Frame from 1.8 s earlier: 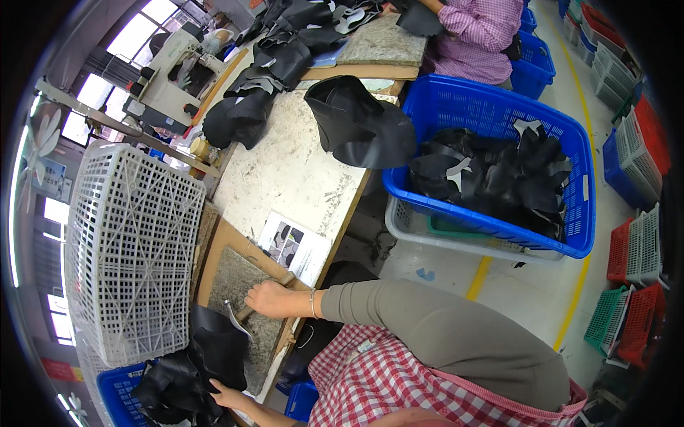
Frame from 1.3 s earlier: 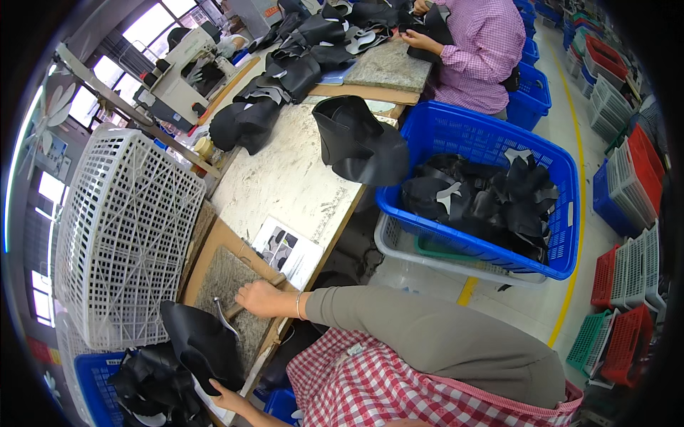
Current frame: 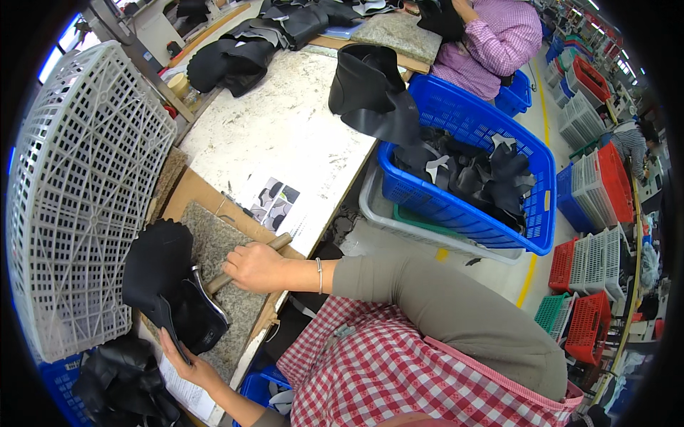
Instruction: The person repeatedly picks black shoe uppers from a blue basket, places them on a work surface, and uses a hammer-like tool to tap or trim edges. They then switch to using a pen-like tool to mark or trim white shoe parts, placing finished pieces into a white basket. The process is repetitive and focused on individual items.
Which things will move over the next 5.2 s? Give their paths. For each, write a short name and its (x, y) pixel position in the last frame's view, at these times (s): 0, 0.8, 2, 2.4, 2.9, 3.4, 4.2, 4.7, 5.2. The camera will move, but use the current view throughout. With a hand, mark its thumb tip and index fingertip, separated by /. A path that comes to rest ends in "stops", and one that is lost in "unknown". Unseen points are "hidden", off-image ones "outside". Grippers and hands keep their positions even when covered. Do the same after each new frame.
claw hammer with wooden handle: (221, 281) (219, 283) (253, 258) (225, 276) (221, 263) (230, 283) (234, 277) (229, 280) (246, 265)
black shoe upper: (171, 286) (171, 288) (193, 272) (198, 270) (202, 274) (201, 266) (199, 267) (153, 315) (206, 302)
left hand: (179, 343)/(164, 329) (179, 343)/(163, 327) (184, 305)/(173, 283) (177, 268)/(172, 255) (186, 279)/(182, 262) (185, 280)/(181, 261) (219, 320)/(205, 317) (110, 284)/(102, 282) (192, 299)/(162, 280)
right hand: (239, 281)/(233, 267) (238, 279)/(232, 268) (272, 263)/(275, 250) (238, 279)/(242, 262) (237, 287)/(240, 268) (246, 282)/(250, 265) (258, 281)/(264, 269) (257, 292)/(266, 273) (269, 276)/(280, 261)

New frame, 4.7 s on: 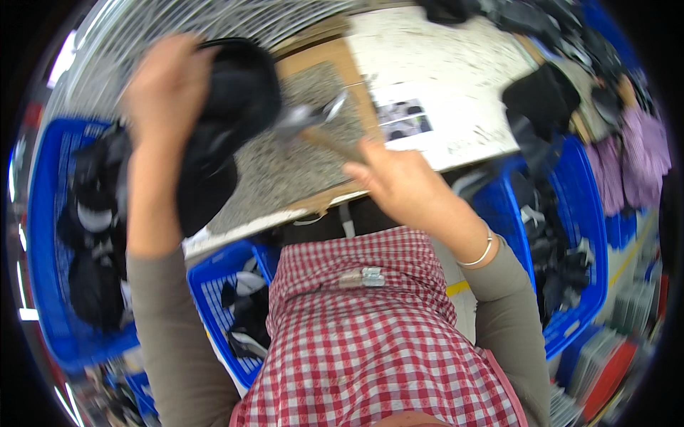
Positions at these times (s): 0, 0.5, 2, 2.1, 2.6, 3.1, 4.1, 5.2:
claw hammer with wooden handle: (329, 142) (347, 145) (328, 147) (326, 157) (339, 130) (340, 136) (342, 164) (311, 153)
black shoe upper: (222, 117) (275, 148) (279, 132) (258, 150) hidden hidden hidden hidden
black shoe upper: hidden hidden hidden hidden (146, 165) (125, 161) (282, 131) (282, 135)
left hand: (206, 61)/(198, 54) (264, 137)/(251, 101) (276, 146)/(258, 118) (255, 180)/(231, 151) (192, 244)/(175, 224) (116, 189)/(114, 169) (252, 150)/(269, 120) (255, 120)/(259, 108)
right hand: (348, 172)/(366, 164) (362, 170)/(381, 166) (339, 164)/(353, 152) (341, 172)/(353, 158) (347, 146)/(362, 138) (348, 152)/(360, 140) (356, 182)/(370, 175) (321, 166)/(341, 157)

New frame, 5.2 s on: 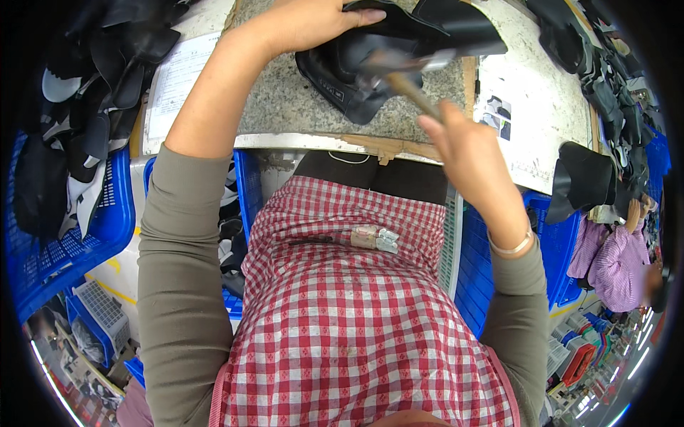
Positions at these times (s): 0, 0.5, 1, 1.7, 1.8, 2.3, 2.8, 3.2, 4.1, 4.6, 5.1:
claw hammer with wooden handle: (411, 93) (399, 98) (496, 91) (443, 107) (440, 102) (464, 92) (439, 106) (419, 73) (441, 109) (442, 122) (410, 93)
black shoe upper: (390, 53) (397, 52) (318, 37) (418, 68) (401, 70) (396, 55) (187, 221) hidden hidden hidden hidden
black shoe upper: hidden hidden hidden hidden hidden hidden hidden (113, 24) hidden (402, 60) (388, 58)
left hand: (375, 17)/(376, 7) (337, 29)/outside unknown
right hand: (421, 116)/(440, 117) (408, 124)/(427, 125) (491, 145)/(498, 142) (439, 121)/(455, 125) (438, 117)/(454, 122) (460, 115)/(469, 120) (442, 129)/(451, 124) (431, 98)/(445, 88) (436, 122)/(447, 113) (450, 152)/(460, 148) (410, 117)/(431, 116)

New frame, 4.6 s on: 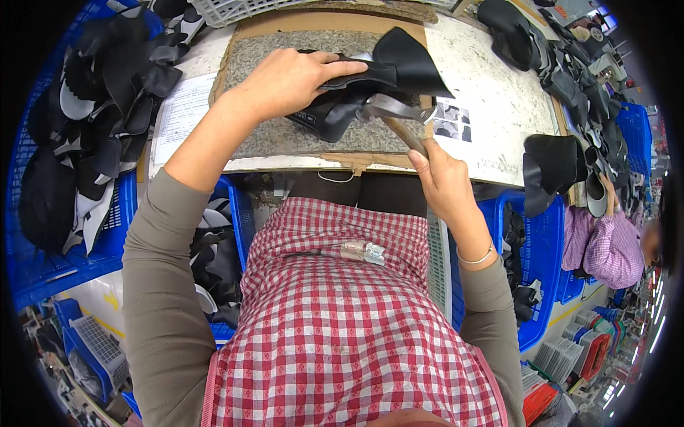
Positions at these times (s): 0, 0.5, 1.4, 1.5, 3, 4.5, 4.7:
claw hammer with wooden handle: (402, 131) (368, 109) (386, 142) (391, 146) (396, 100) (409, 142) (376, 124)
black shoe upper: (363, 85) (354, 86) (305, 44) (294, 29) (321, 100) hidden hidden
large blue plastic basket: (75, 160) (75, 160) (75, 160) (75, 160) (75, 160) (75, 160) (46, 212)
left hand: (331, 85)/(363, 65) (347, 58)/(352, 45) (262, 35)/(247, 11) (240, 2)/outside (324, 104)/(314, 67) (109, 219)/(91, 224) (92, 254)/(75, 269)
right hand: (411, 155)/(422, 152) (372, 129)/(391, 127) (394, 157)/(404, 156) (397, 165)/(407, 163) (400, 122)/(417, 126) (412, 158)/(415, 172) (384, 142)/(394, 157)

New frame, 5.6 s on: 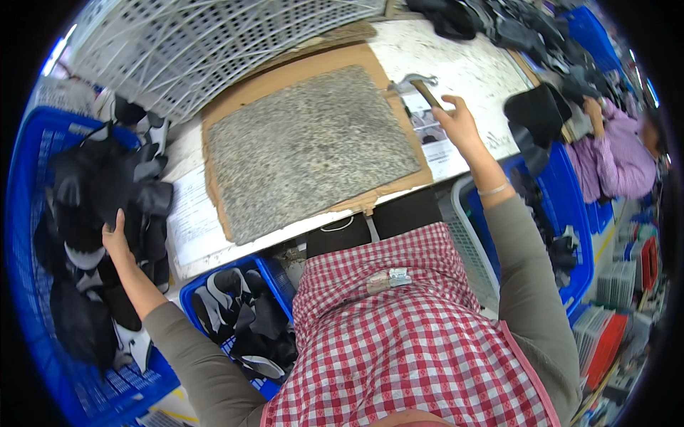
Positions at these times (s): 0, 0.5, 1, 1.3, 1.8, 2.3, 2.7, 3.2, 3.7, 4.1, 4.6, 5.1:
black shoe upper with white lining: (112, 184) (221, 179) (224, 195) (219, 201) (233, 178) (246, 168) (259, 197) (326, 38) (348, 113) (343, 100) (343, 104) (353, 91)
black shoe upper: hidden (175, 272) (177, 261) (176, 268) (184, 217) (187, 221) (201, 218) (202, 207) (196, 208) stops
silver marking pen: hidden hidden (408, 101) (295, 139) (302, 114) (322, 111) (362, 78) (428, 34) (441, 126) (397, 144) (400, 148) (437, 148)
left hand: (121, 209)/(113, 212) (223, 228)/(226, 224) (245, 256)/(221, 236) (219, 271)/(181, 267) (201, 241)/(176, 219) (200, 194)/(186, 178) (206, 193)/(205, 194) (177, 201)/(172, 192) (347, 160)/(355, 140) (353, 128)/(354, 113) (351, 129)/(355, 112) (361, 129)/(348, 108)
right hand: (433, 109)/(443, 100) (396, 111)/(403, 110) (401, 101)/(391, 104) (282, 148)/(292, 145) (269, 130)/(274, 122) (292, 128)/(296, 119) (319, 188)/(330, 184) (390, 14)/(402, 16) (439, 109)/(419, 109) (372, 142)/(376, 141) (371, 145)/(380, 149) (415, 130)/(413, 134)

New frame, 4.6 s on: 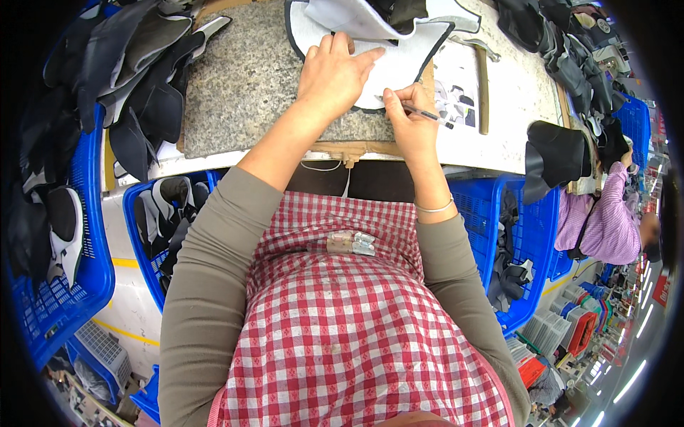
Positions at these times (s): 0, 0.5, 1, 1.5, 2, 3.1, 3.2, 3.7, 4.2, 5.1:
black shoe upper with white lining: (374, 37) (388, 30) (492, 47) stops
silver marking pen: (417, 111) (457, 130) (448, 139) (444, 138) (450, 130) (393, 103) (431, 98) (366, 36) (355, 47) (330, 73)
black shoe upper with olive and white lining: (126, 53) (126, 53) (135, 44) (114, 54) (223, 34) (270, 69) (261, 63) (252, 74) (300, 47) (453, 7)
black shoe upper with olive and white lining: hidden hidden hidden hidden (106, 51) (160, 50) (160, 50) (177, 32) (161, 27) (205, 110)
left hand: (370, 67)/(382, 52) (378, 72)/(375, 45) (132, 22)/(122, 5) (97, 48)/(90, 62) (276, 79)/(276, 49) (327, 78)/(317, 73) (328, 114)/(328, 77) (130, 55)/(114, 53) (140, 56)/(141, 58) (309, 143)/(329, 128)
right hand: (385, 93)/(393, 103) (442, 100)/(437, 104) (430, 105)/(417, 107) (420, 103)/(408, 105) (434, 100)/(424, 98) (355, 93)/(362, 102) (392, 70)/(383, 73) (327, 18)/(340, 38) (377, 1)/outside (287, 68)/(305, 62)

